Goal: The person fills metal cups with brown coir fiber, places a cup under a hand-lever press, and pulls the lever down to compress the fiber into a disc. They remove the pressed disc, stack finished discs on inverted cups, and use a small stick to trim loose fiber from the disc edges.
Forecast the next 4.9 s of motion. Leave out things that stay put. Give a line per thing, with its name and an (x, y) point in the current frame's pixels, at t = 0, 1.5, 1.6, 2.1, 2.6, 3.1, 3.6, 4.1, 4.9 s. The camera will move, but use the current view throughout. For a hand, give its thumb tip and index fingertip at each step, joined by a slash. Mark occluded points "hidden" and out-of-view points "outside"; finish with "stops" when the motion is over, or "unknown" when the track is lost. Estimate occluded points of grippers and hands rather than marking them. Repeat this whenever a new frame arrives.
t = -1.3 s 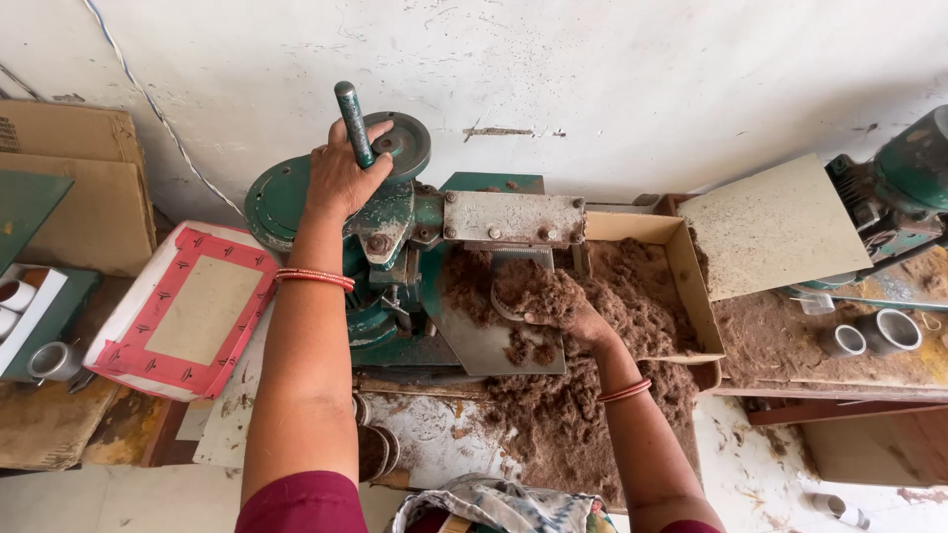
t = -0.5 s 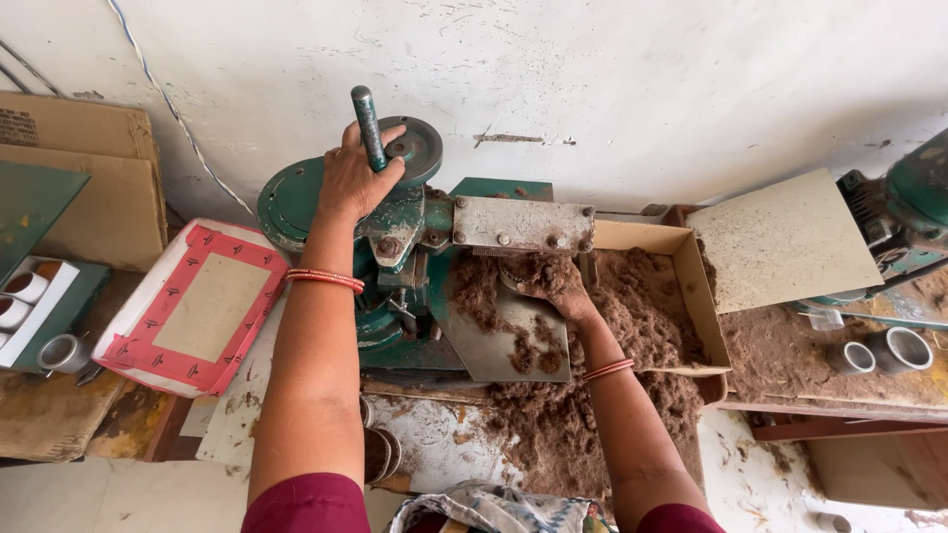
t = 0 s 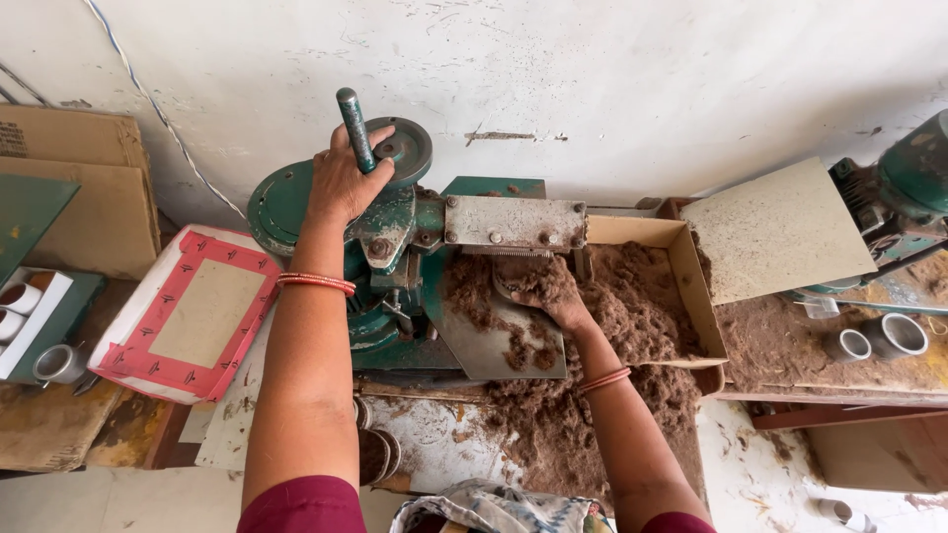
metal cup packed with brown coir: (518, 277) (517, 275) (520, 288) (518, 279) (517, 263) (526, 295) (529, 298) (519, 273) (519, 275)
clump of loose brown coir fiber: (547, 283) (548, 286) (556, 302) (551, 290) (543, 267) (583, 304) hidden hidden hidden
right hand: (513, 300)/(525, 262) (518, 300)/(521, 265) (526, 316)/(533, 273) (518, 298)/(523, 262) (513, 273)/(516, 259) (571, 288)/(558, 282) (517, 337)/(542, 268) (511, 293)/(544, 255) (516, 296)/(539, 252)

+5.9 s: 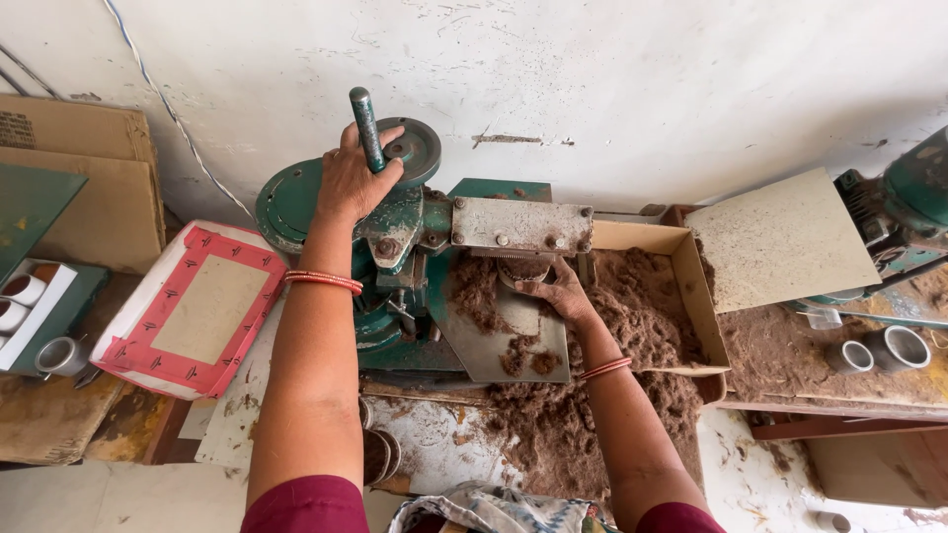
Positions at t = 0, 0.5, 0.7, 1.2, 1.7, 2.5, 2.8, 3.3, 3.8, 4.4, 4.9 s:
metal cup packed with brown coir: (524, 271) (525, 274) (526, 295) (524, 277) (526, 265) (523, 281) (522, 272) (524, 273) (526, 288) (524, 266) (527, 295)
right hand: (520, 287)/(529, 254) (529, 291)/(552, 256) (531, 323)/(550, 276) (523, 296)/(536, 256) (530, 265)/(529, 243) (528, 303)/(551, 265) (525, 289)/(535, 251) (532, 284)/(554, 253) (524, 313)/(544, 265) (524, 272)/(536, 253) (531, 324)/(544, 272)

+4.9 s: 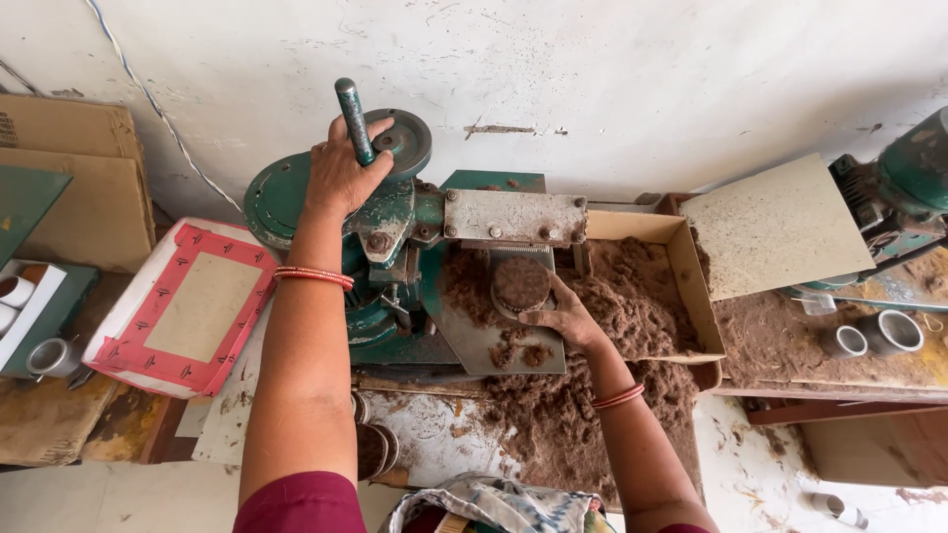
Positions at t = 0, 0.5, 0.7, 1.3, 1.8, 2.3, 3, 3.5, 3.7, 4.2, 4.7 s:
metal cup packed with brown coir: (520, 287) (518, 273) (517, 264) (520, 272) (521, 277) (518, 257) (519, 288) (518, 265) (520, 258) (520, 290) (518, 274)
right hand: (524, 316)/(537, 264) (519, 294)/(543, 253) (514, 282)/(528, 244) (523, 297)/(540, 251) (518, 299)/(535, 256) (517, 263)/(525, 238) (527, 319)/(540, 264) (515, 282)/(530, 245) (519, 262)/(525, 241) (527, 317)/(537, 264) (519, 294)/(535, 251)

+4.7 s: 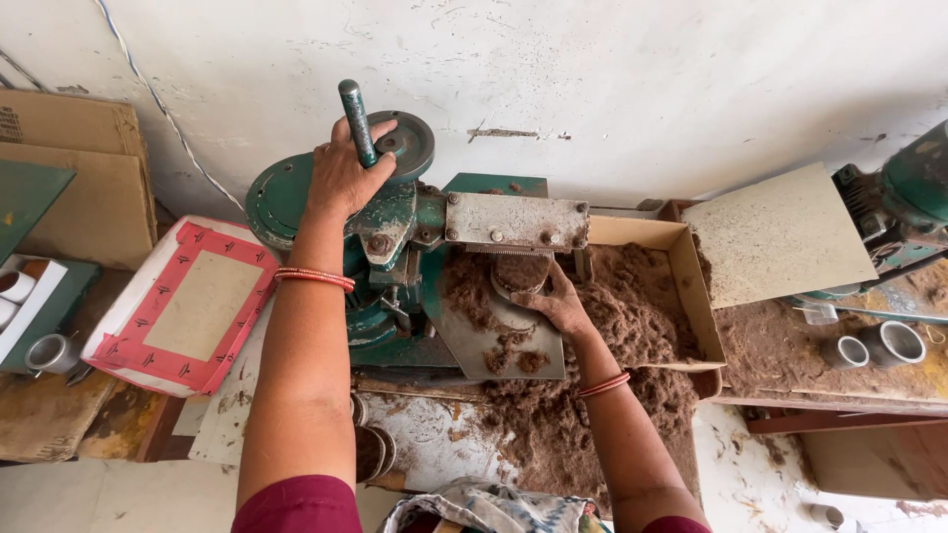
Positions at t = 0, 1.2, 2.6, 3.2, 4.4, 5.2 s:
right hand: (520, 296)/(536, 253) (516, 315)/(538, 264) (519, 309)/(540, 264) (516, 266)/(523, 249) (516, 280)/(528, 247) (527, 318)/(541, 269)

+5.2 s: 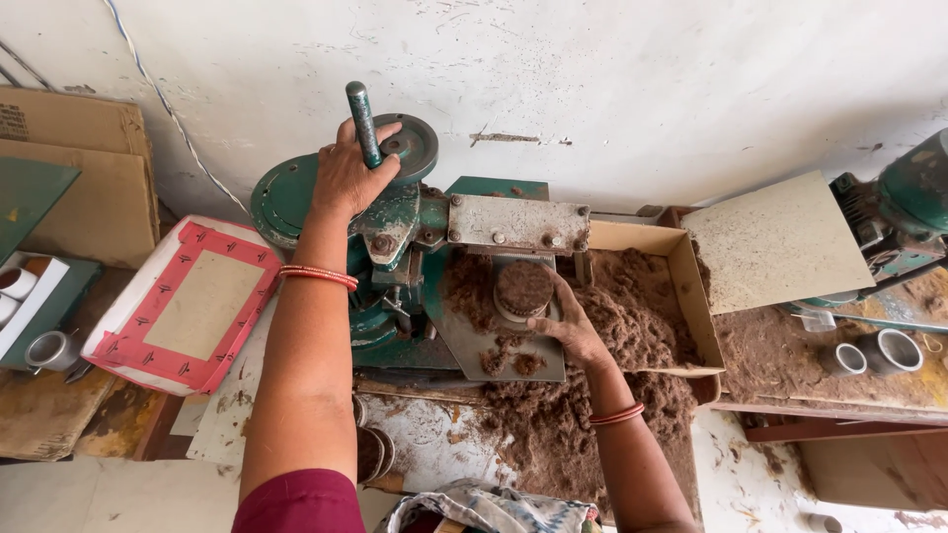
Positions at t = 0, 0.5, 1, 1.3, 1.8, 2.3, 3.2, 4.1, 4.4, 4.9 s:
metal cup packed with brown coir: (523, 292) (522, 272) (522, 276) (524, 293) (522, 273) (523, 273) (522, 269) (525, 289) (522, 278) (523, 267)
right hand: (530, 321)/(544, 272) (517, 287)/(532, 251) (519, 293)/(552, 257) (529, 323)/(540, 271) (518, 289)/(529, 254) (521, 289)/(547, 256) (518, 284)/(529, 250) (519, 322)/(542, 269) (518, 297)/(535, 254) (523, 275)/(545, 252)

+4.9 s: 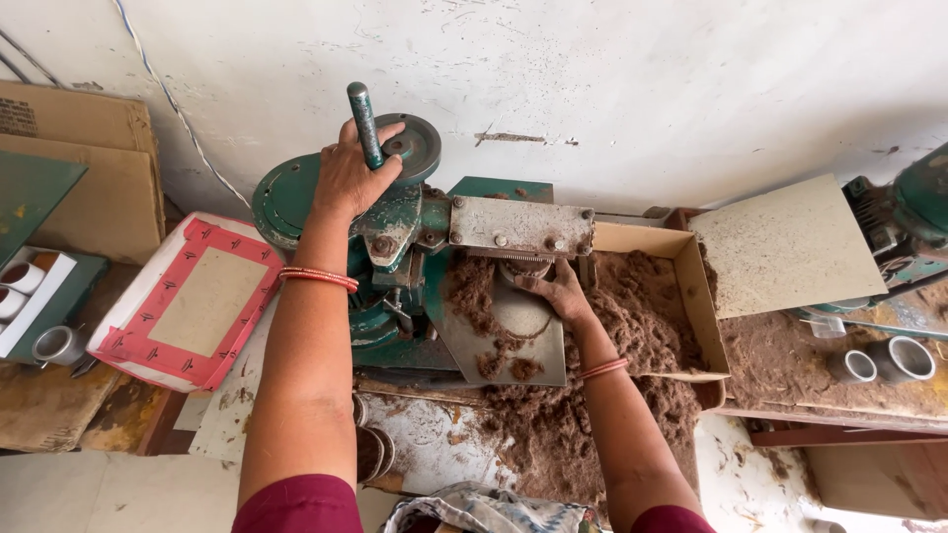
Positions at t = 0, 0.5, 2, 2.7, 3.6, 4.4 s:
metal cup packed with brown coir: (524, 269) (526, 291) (526, 281) (528, 284) (525, 268) (530, 286)
right hand: (524, 277)/(547, 254) (521, 325)/(547, 270) (520, 304)/(540, 260) (525, 306)/(550, 265) (517, 272)/(519, 254) (519, 311)/(539, 262)

